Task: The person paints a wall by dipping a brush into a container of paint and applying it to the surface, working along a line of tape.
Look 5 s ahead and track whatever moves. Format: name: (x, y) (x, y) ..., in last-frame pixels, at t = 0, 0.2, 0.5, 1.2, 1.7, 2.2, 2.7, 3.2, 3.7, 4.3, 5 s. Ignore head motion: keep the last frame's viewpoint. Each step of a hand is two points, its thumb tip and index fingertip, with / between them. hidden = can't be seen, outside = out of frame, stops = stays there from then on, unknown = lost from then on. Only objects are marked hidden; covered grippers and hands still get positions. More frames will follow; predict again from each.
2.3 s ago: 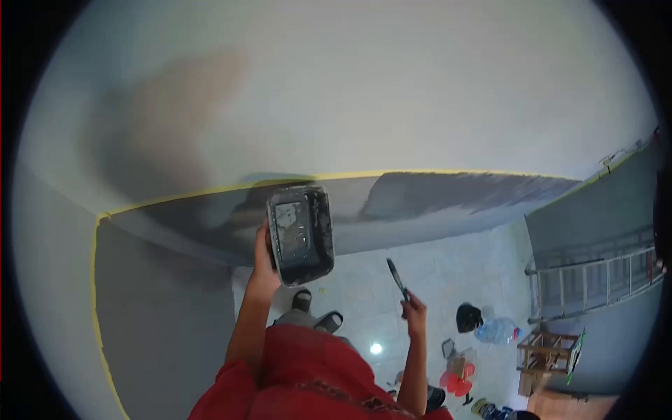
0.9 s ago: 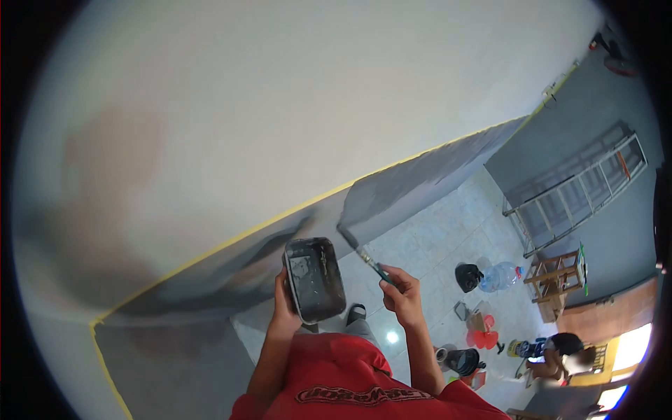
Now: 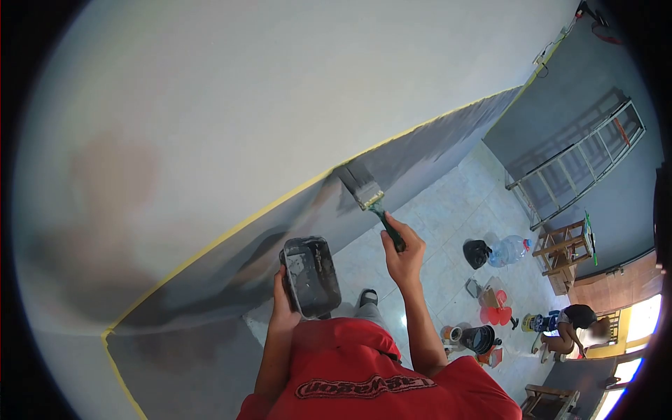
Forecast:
rectangular plastic paint container: (311, 277) (310, 277) (305, 278) (306, 281) (308, 280) (306, 281) (297, 280) (295, 279) (287, 267) (311, 278) (309, 282)
green-handled paintbrush: (373, 202) (351, 215) (358, 222) (363, 207) (362, 213) (346, 248) (368, 215) (351, 265) (350, 247) (346, 265) (354, 222)
left hand: (280, 267)/(303, 261) (281, 267)/(302, 262) (276, 269)/(296, 263) (277, 271)/(299, 265) (280, 270)/(301, 262) (276, 270)/(296, 264) (269, 269)/(287, 263) (269, 273)/(287, 266) (252, 263)/(275, 252) (289, 258)/(308, 264) (285, 265)/(301, 265)
right hand: (385, 234)/(387, 215) (367, 240)/(366, 224) (374, 247)/(374, 231) (376, 241)/(379, 222) (380, 245)/(381, 227) (355, 261)/(354, 249) (376, 242)/(379, 228) (361, 278)/(361, 268) (369, 268)/(368, 257) (363, 279)/(359, 266) (363, 244)/(367, 238)

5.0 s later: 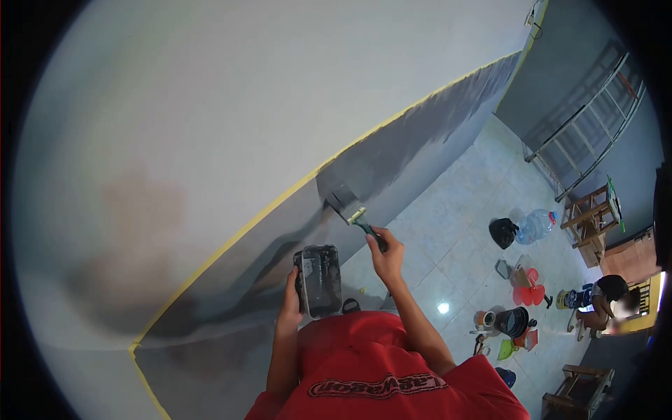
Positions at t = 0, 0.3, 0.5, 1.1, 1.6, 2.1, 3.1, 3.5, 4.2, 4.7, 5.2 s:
rectangular plastic paint container: (318, 281) (315, 284) (313, 286) (308, 284) (309, 283) (311, 288) (308, 291) (310, 293) (309, 278) (256, 278) (277, 327)
green-handled paintbrush: (356, 216) (359, 233) (365, 206) (378, 285) (385, 268) (349, 235) (364, 251) (362, 221) (396, 294) (409, 301) (423, 298)
left hand: (292, 267)/(309, 265) (290, 272)/(307, 269) (288, 273)/(305, 271) (282, 273)/(299, 270) (283, 269)/(301, 265) (286, 275)/(304, 273) (283, 280)/(300, 275) (286, 281)/(303, 278) (271, 281)/(286, 267) (247, 299)/(252, 274) (274, 375)/(244, 345)
right hand: (368, 237)/(372, 231) (366, 243)/(373, 241) (376, 227)/(381, 227) (383, 288)/(387, 294) (393, 274)/(387, 284) (360, 245)/(362, 258) (370, 257)/(369, 265) (373, 233)/(371, 247) (398, 301)/(401, 309) (414, 306)/(414, 317) (433, 301)/(428, 310)

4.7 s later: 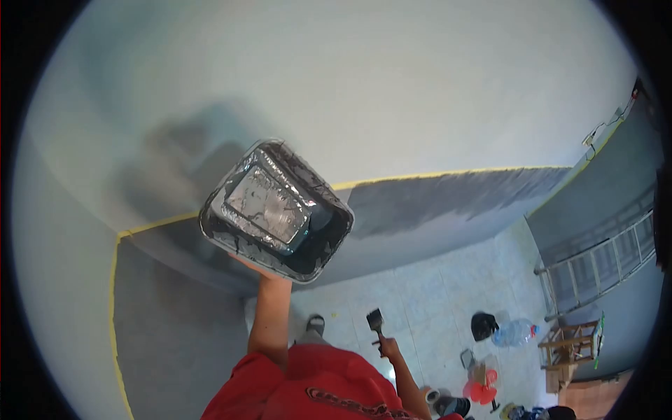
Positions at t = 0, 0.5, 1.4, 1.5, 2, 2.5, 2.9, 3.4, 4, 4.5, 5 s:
rectangular plastic paint container: (276, 211) (288, 228) (285, 265) (275, 263) (253, 250) (265, 254) (272, 255) (276, 256) (270, 253) stops
green-handled paintbrush: (377, 328) (390, 331) (373, 291) (338, 294) (270, 271) (284, 271) (313, 270) (357, 219) (368, 212) (355, 229) (346, 248)
left hand: (259, 222)/(275, 207) (258, 264)/(250, 229) (246, 262)/(271, 248) (238, 257)/(263, 246) (225, 252)/(246, 240) (235, 249)/(256, 240) (243, 250)/(264, 241) stops
right hand: (379, 334)/(373, 345) (398, 338)/(389, 344) (398, 313)/(394, 294) (369, 315)/(365, 296) (291, 287)/(288, 275) (306, 286)/(300, 274) (335, 280)/(324, 283) (363, 246)/(362, 240) (370, 236)/(376, 228) (361, 249)/(366, 242) (350, 257)/(353, 253)

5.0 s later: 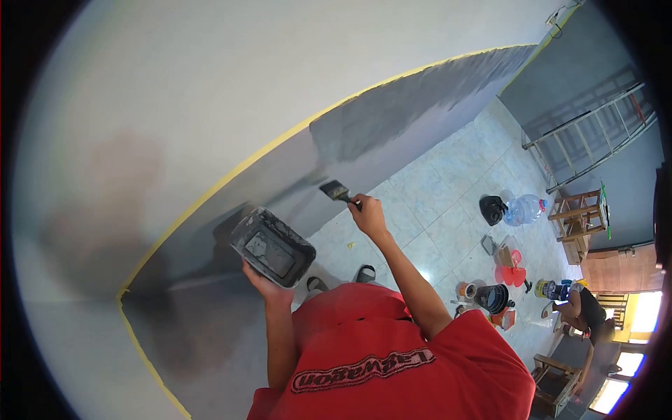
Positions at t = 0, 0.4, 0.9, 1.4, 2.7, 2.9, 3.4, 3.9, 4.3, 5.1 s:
green-handled paintbrush: (343, 195) (352, 163) (357, 153) (370, 141) (357, 148) (364, 184) (352, 161) (365, 147) (383, 130) (410, 120)
right hand: (351, 203)/(352, 197) (361, 181)/(364, 178) (367, 175)/(370, 172) (377, 168)/(376, 170) (364, 165)/(360, 169) (368, 184)/(367, 191) (362, 173)/(360, 177) (374, 158)/(372, 165) (390, 144)/(386, 148) (415, 137)/(410, 140)

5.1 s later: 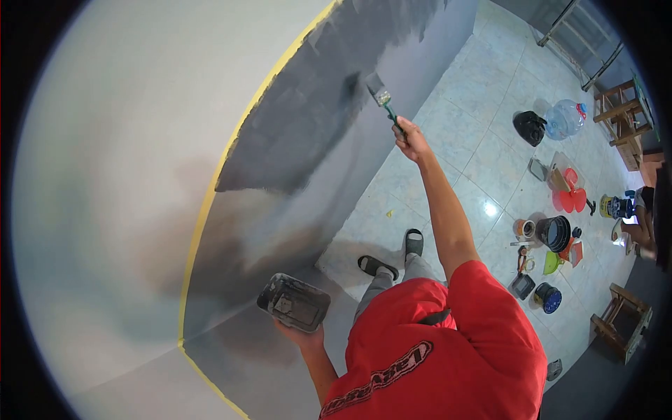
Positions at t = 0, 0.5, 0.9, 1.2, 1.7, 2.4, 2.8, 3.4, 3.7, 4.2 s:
rectangular plastic paint container: (294, 302) (294, 302) (294, 307) (286, 314) (278, 311) (285, 309) stops
green-handled paintbrush: (383, 99) (390, 233) (374, 219) (307, 235) (262, 253) (255, 245) (270, 247) (278, 239) (270, 231) (299, 229)
left hand: (274, 315)/(283, 294) (273, 315)/(281, 293) (265, 318)/(278, 294) (255, 320)/(270, 298) (253, 316)/(265, 297) (259, 314)/(271, 295) stops
right hand: (399, 117)/(394, 123) (395, 238)/(399, 243) (390, 228)/(396, 240) (343, 254)/(340, 265) (296, 273)/(298, 281) (270, 255)/(293, 276) (286, 255)/(303, 273) (291, 264)/(295, 259) (282, 255)/(287, 247) (309, 247)/(317, 240)

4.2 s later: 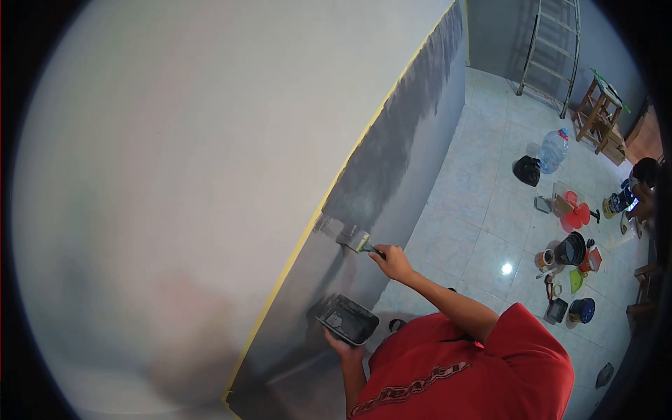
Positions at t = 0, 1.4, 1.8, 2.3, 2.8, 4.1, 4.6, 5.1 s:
rectangular plastic paint container: (346, 319) (326, 316) (341, 312) (357, 310) (362, 308) (347, 311) (344, 311) (350, 306)
green-handled paintbrush: (362, 243) (387, 278) (377, 301) (384, 309) (388, 309) (349, 239) (353, 236) (357, 240)
left hand: (325, 326)/(337, 309) (302, 336)/(308, 314) (317, 316)/(332, 305) (333, 305)/(352, 299) (339, 303)/(358, 297) (322, 314)/(335, 303) (319, 313)/(331, 302) (325, 309)/(338, 300)
right hand: (371, 254)/(376, 253) (403, 285)/(403, 279) (397, 302)/(391, 295) (402, 307)/(396, 301) (405, 308)/(401, 302) (363, 248)/(364, 252) (366, 245)/(370, 245) (368, 248)/(373, 250)

